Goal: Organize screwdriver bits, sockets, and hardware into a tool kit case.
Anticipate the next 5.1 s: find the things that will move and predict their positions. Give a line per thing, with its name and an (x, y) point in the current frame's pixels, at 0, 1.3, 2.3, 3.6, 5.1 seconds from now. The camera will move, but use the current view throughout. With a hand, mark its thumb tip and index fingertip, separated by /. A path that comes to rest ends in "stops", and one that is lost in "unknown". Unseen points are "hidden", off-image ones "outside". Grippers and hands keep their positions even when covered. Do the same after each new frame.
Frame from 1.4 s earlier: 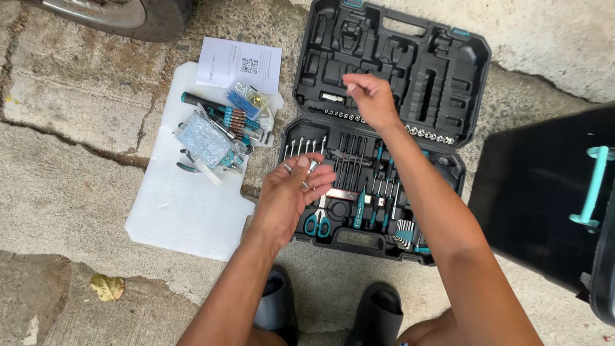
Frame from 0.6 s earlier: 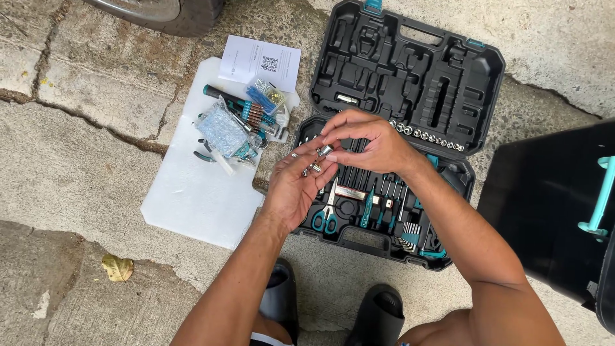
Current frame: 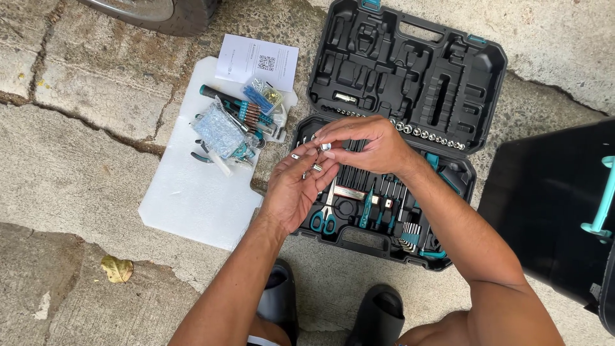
wide chrome socket: (326, 147) (346, 112) (345, 122) (350, 149) (358, 131)
small chrome socket: (317, 168) (314, 168) (310, 167) (310, 169) (306, 160)
small chrome socket: hidden hidden (313, 152) (314, 148) (328, 142)
left hand: (311, 151)/(322, 143) (312, 152)/(326, 141) (302, 147)/(324, 144) (295, 146)/(313, 156) (283, 140)/(312, 146)
right hand: (329, 156)/(322, 141) (348, 122)/(345, 106) (342, 125)/(329, 124) (324, 152)/(323, 142) (338, 145)/(335, 137)

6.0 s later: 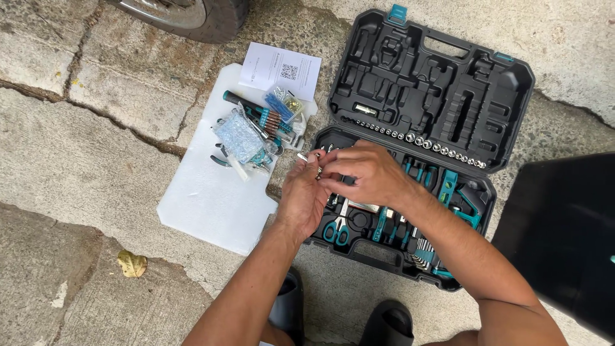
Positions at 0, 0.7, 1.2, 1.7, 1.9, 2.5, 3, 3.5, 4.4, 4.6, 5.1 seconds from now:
short chrome extension bar: (305, 159) (304, 159) (304, 160) (297, 159) (298, 158) (307, 154) (308, 151) (313, 153) (322, 157) stops
small chrome socket: (320, 170) (328, 166) (327, 167) (355, 127) (371, 113) hidden hidden hidden hidden hidden (354, 115)
left hand: (311, 154)/(323, 154) (312, 154)/(326, 150) (310, 155)/(326, 153) (307, 154)/(320, 153) (308, 154)/(322, 158) (318, 153)/(329, 164) (315, 150)/(329, 165) (319, 145)/(335, 166) (323, 142)/(339, 141) (323, 139)/(342, 139) (319, 139)/(337, 131)
right hand: (325, 185)/(326, 174) (337, 165)/(330, 175) (335, 163)/(330, 171) (366, 124)/(360, 130) (377, 111)/(377, 113) (362, 118)/(360, 116) (361, 125)/(359, 113) (354, 113)/(354, 111) (355, 109)/(361, 113) (355, 109)/(362, 113) (367, 113)/(365, 112)

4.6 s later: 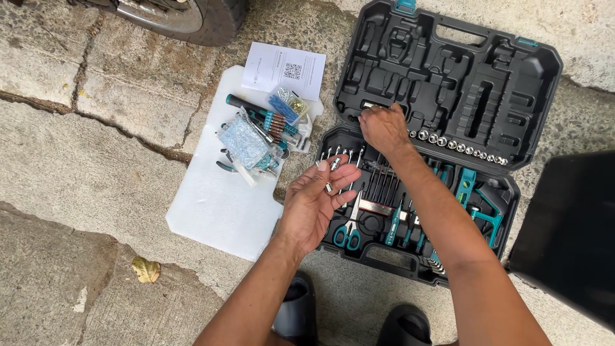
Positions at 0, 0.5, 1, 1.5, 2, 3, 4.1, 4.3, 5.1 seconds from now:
wide chrome socket: hidden (398, 136) (378, 190) (377, 177) (383, 173) (397, 166) (418, 152) (418, 149) (386, 177)
short chrome extension bar: (325, 181) (322, 177) (320, 185) (319, 178) (319, 169) (322, 176) (324, 180) (324, 180) (325, 173)
small chrome socket: hidden (355, 136) (335, 187) (338, 180) (340, 178) (342, 173) stops
left hand: (323, 163)/(344, 160) (318, 164)/(339, 152) (315, 173)/(338, 161) (327, 174)/(341, 160) (329, 174)/(343, 155) (329, 172)/(341, 156) (329, 175)/(344, 160) (329, 174)/(345, 160) (332, 168)/(344, 156)
right hand: (361, 118)/(369, 122) (370, 135)/(368, 132) (345, 188)/(341, 177) (349, 178)/(345, 170) (348, 220)/(323, 213) (365, 159)/(358, 152) (388, 143)/(378, 139) (390, 138)/(378, 136) (354, 182)/(352, 169)

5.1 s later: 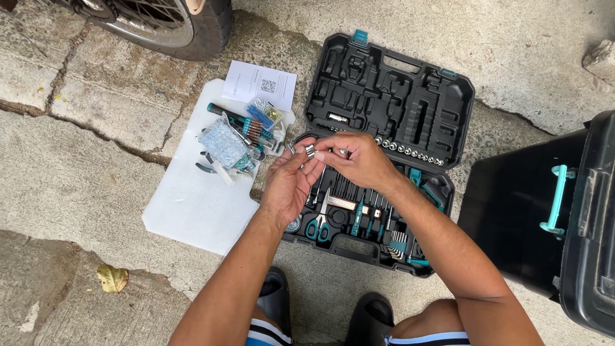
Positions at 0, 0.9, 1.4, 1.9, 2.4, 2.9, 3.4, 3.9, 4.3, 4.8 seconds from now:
wide chrome socket: (343, 152) (342, 151) (346, 152) (343, 152) hidden hidden hidden hidden (335, 141) (327, 155)
short chrome extension bar: (295, 154) (297, 157) (295, 156) (298, 158) (285, 153) (284, 158) (287, 158) (284, 156) (281, 159) (282, 161)
small chrome socket: (311, 154) (313, 158) (312, 157) (314, 155) (336, 123) hidden hidden hidden hidden hidden
small chrome socket: (309, 148) (311, 151) (311, 151) (313, 162) (305, 155) (304, 159) (307, 158) (304, 157) (300, 158) (300, 161)
left hand: (301, 147)/(310, 141) (301, 149)/(313, 142) (304, 153)/(312, 142) (305, 156)/(314, 145) (298, 153)/(305, 144) (298, 151)/(305, 153) (301, 155)/(308, 152) (295, 151)/(306, 152) (292, 157)/(299, 149) (295, 159)/(298, 151)
right hand: (319, 157)/(316, 147) (320, 149)/(320, 150) (319, 155)/(319, 145) (320, 155)/(318, 154) (338, 122)/(342, 123) (331, 132)/(333, 132) (337, 133)/(328, 131) (336, 134)/(328, 133) (316, 143)/(311, 139) (305, 160)/(301, 155)

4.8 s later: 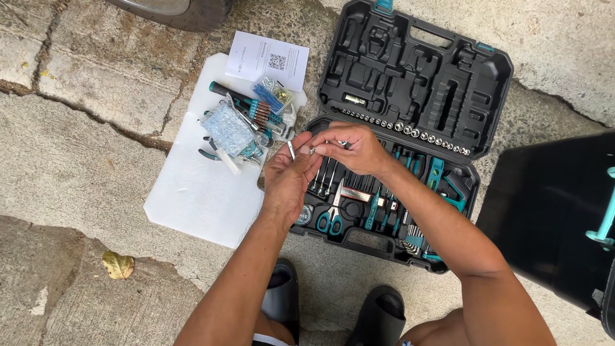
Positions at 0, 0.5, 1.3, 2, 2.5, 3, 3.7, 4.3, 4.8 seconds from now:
wide chrome socket: (344, 144) hidden hidden (437, 101) (393, 149) (368, 165) hidden hidden (342, 98)
short chrome extension bar: (291, 150) (297, 154) (300, 152) (312, 156) (330, 154) (308, 153) (318, 160) stops
left hand: (306, 149)/(310, 137) (292, 152)/(312, 150) (303, 152)/(314, 138) (321, 163)/(319, 159) (335, 161)/(336, 157) (316, 163)/(313, 159) (320, 164)/(313, 157) stops
right hand: (318, 150)/(314, 143) (343, 106)/(345, 105) (370, 104)/(359, 91) (442, 98)/(432, 92) (398, 148)/(391, 147) (369, 165)/(370, 163) (344, 114)/(341, 113) (340, 111)/(335, 109) (345, 101)/(341, 93)

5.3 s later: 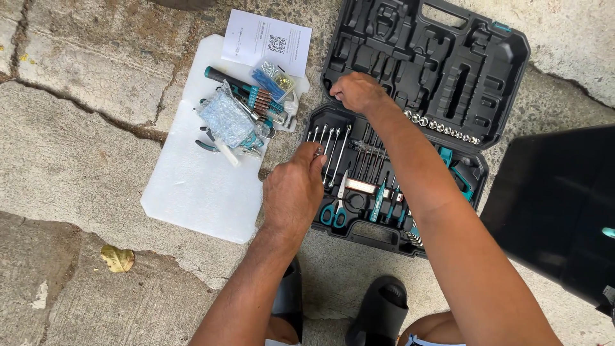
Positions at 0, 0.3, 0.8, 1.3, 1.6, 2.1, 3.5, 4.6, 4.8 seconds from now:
wide chrome socket: (346, 70) (349, 65) (388, 66) (386, 80) (393, 95) (365, 149) hidden hidden hidden
short chrome extension bar: (318, 154) (320, 150) (324, 154) (325, 158) (341, 156) (362, 171) (364, 67) (358, 72) (358, 72)
left hand: (324, 158)/(316, 150) (324, 157)/(316, 149) (326, 159)/(319, 149) (326, 160)/(319, 152) (341, 160)/(336, 155) (351, 152)/(358, 151) (357, 158)/(340, 127) (345, 160)/(336, 157) (331, 157)/(328, 155)
right hand: (337, 96)/(330, 93) (348, 69)/(344, 61) (396, 64)/(391, 59) (394, 77)/(390, 73) (406, 90)/(394, 87) (379, 153)/(367, 144) (369, 72)/(368, 61) (303, 95)/(299, 83) (271, 102)/(261, 93)

